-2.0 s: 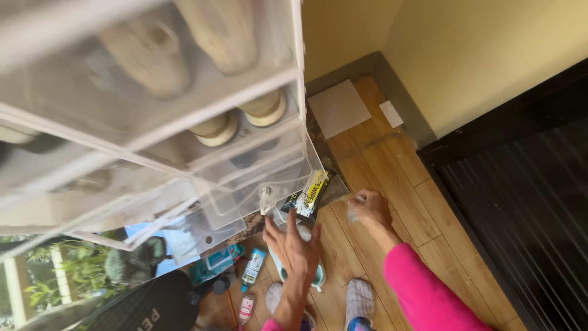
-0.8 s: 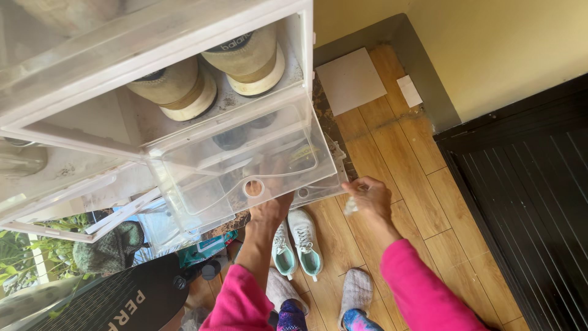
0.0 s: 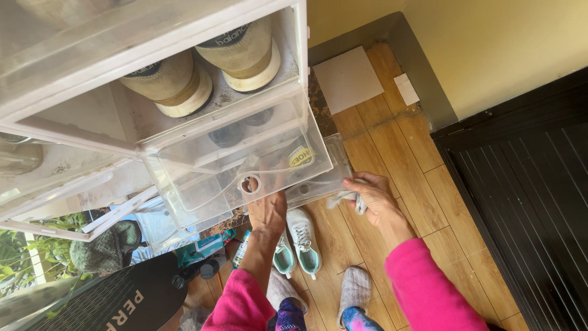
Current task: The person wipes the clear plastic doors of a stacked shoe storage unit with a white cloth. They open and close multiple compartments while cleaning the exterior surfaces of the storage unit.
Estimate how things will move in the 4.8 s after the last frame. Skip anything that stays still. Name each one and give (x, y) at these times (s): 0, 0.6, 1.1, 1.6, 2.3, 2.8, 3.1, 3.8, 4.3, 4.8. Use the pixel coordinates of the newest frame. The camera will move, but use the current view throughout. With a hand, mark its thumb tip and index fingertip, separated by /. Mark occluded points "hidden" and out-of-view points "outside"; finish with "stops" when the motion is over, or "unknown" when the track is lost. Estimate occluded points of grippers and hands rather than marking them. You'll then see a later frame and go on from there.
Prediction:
white cloth: (347, 200) (357, 200) (290, 229) (285, 229) (285, 229) (311, 224) (317, 222) (332, 262) outside hidden
clear plastic door panel: (317, 170) (349, 144) (316, 184) (311, 182) (317, 194) (333, 257) (336, 273) (309, 285) outside outside
black and yellow shoe wipes packet: (299, 159) (290, 174) (272, 189) (258, 198) (255, 221) outside stops
left hand: (277, 191)/(281, 162) (293, 197)/(281, 162) (267, 186)/(257, 181) (266, 188)/(252, 171) (286, 197)/(276, 186) (295, 259)/(286, 243) (307, 275)/(297, 259) (281, 292)/(292, 287) outside/(200, 321) outside
right hand: (348, 181)/(350, 178) (366, 188)/(367, 190) (331, 205)/(330, 190) (317, 190)/(330, 185) (322, 210)/(325, 204) (326, 243)/(323, 236) (321, 236)/(318, 230) (350, 253)/(348, 245) (244, 308)/(238, 293) outside

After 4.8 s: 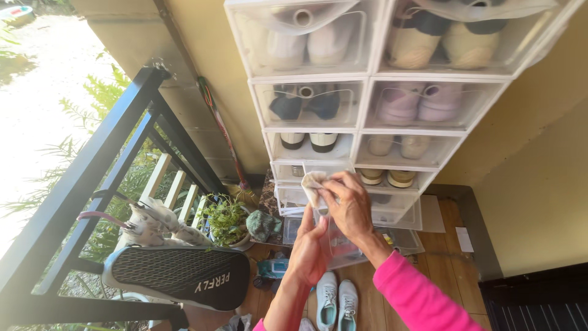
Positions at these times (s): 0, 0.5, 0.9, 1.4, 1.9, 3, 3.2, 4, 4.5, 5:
white cloth: (315, 187) (295, 168) (281, 143) (292, 119) (278, 167) (263, 161) (265, 166) (288, 158) (301, 153) (273, 137)
clear plastic door panel: (335, 216) (314, 182) (311, 161) (316, 163) (286, 168) (301, 158) (303, 164) (258, 176) (266, 169) (244, 185)
left hand: (323, 218)/(318, 196) (306, 191)/(304, 169) (299, 170)/(295, 150) (299, 168)/(300, 150) (267, 165)/(270, 154) (249, 162)/(258, 148) (254, 162)/(261, 146) (257, 167)/(239, 153) (255, 167)/(223, 157) (221, 185)/(210, 182)
right hand: (323, 194)/(322, 184) (319, 181)/(310, 173) (307, 153)/(295, 144) (305, 133)/(294, 126) (305, 213)/(292, 187) (281, 167)/(270, 153) (283, 164)/(270, 153) (278, 198)/(266, 177) (313, 166)/(307, 151) (291, 144)/(285, 137)

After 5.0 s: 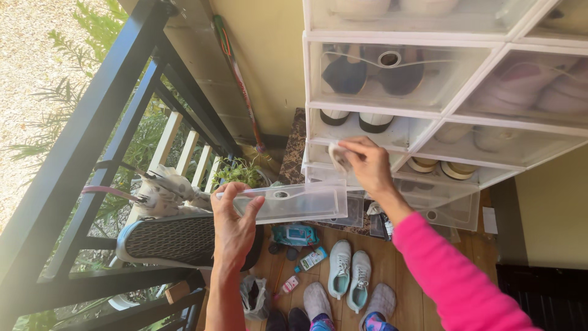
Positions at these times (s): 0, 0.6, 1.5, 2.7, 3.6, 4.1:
white cloth: (338, 155) (365, 147) hidden (399, 176) (403, 167) (406, 163)
clear plastic door panel: (289, 202) (332, 179) (354, 158) (371, 136) (379, 134) (376, 132)
left hand: (262, 198)/(249, 190) (302, 169)/(291, 156) (319, 147)/(313, 136) (337, 129)/(318, 119) (343, 130)/(323, 118) (336, 136)/(320, 118)
right hand: (346, 154)/(340, 144) (376, 153)/(372, 135) (402, 158)/(401, 162) (414, 149)/(425, 153) (420, 141)/(428, 152) (422, 138)/(427, 148)

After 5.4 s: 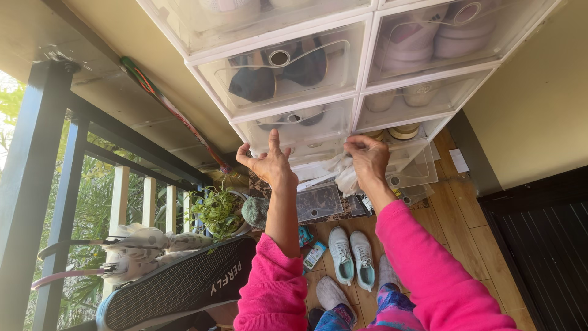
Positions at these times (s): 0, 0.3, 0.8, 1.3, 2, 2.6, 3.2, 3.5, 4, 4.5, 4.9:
left hand: (277, 132)/(250, 143) (273, 137)/(250, 144) (262, 155)/(249, 149) (261, 160)/(250, 152) (262, 154)/(252, 149) (266, 150)/(248, 145) (270, 150)/(250, 146) (270, 154)/(251, 145) (279, 136)/(251, 143) (288, 130)/(254, 142) (290, 132)/(250, 145)
right hand: (345, 145)/(346, 140) (347, 140)/(350, 135) (344, 138)/(349, 133) (343, 139)/(348, 135) (347, 139)/(350, 134) (346, 141)/(350, 134) (348, 136)/(353, 130) (350, 138)/(354, 133) (350, 140)/(354, 135) (350, 139)/(353, 135) (347, 143)/(350, 138)

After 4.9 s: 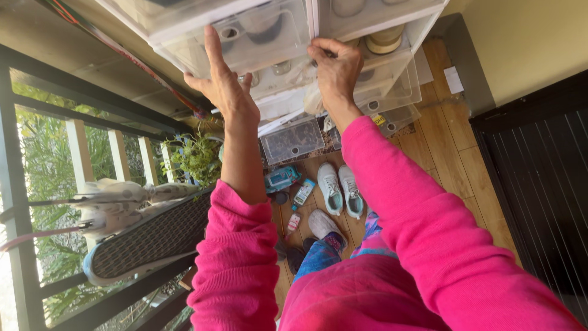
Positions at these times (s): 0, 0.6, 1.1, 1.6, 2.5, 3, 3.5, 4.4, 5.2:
white cloth: (312, 94) (313, 93) (311, 86) (303, 84) (301, 88) (301, 90) (301, 92) (308, 88) (304, 81)
clear plastic door panel: (239, 44) (247, 57) (237, 48) (234, 43) (231, 43) (237, 41) (236, 44) (233, 39) (244, 45)
left hand: (215, 36)/(182, 67) (207, 41)/(178, 74) (202, 39)/(176, 69) (203, 38)/(178, 69) (201, 31)/(172, 68) (208, 27)/(177, 67) (211, 29)/(177, 69) (204, 28)/(173, 66) (202, 83)/(194, 81)

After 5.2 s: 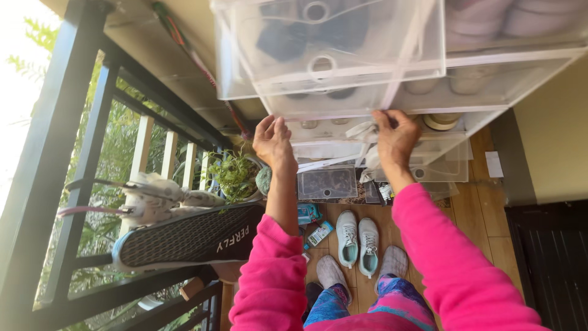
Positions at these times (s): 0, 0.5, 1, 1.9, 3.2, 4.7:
white cloth: (367, 143) (366, 142) (369, 141) (368, 154) (362, 154) (374, 138)
clear plastic door panel: (326, 101) (325, 104) (328, 103) (325, 103) (323, 120) (324, 111)
left hand: (281, 121)/(274, 117) (281, 123)/(268, 114) (273, 115)/(271, 106) (306, 92)/(269, 110) (316, 126)/(294, 108) (277, 109)/(271, 95)

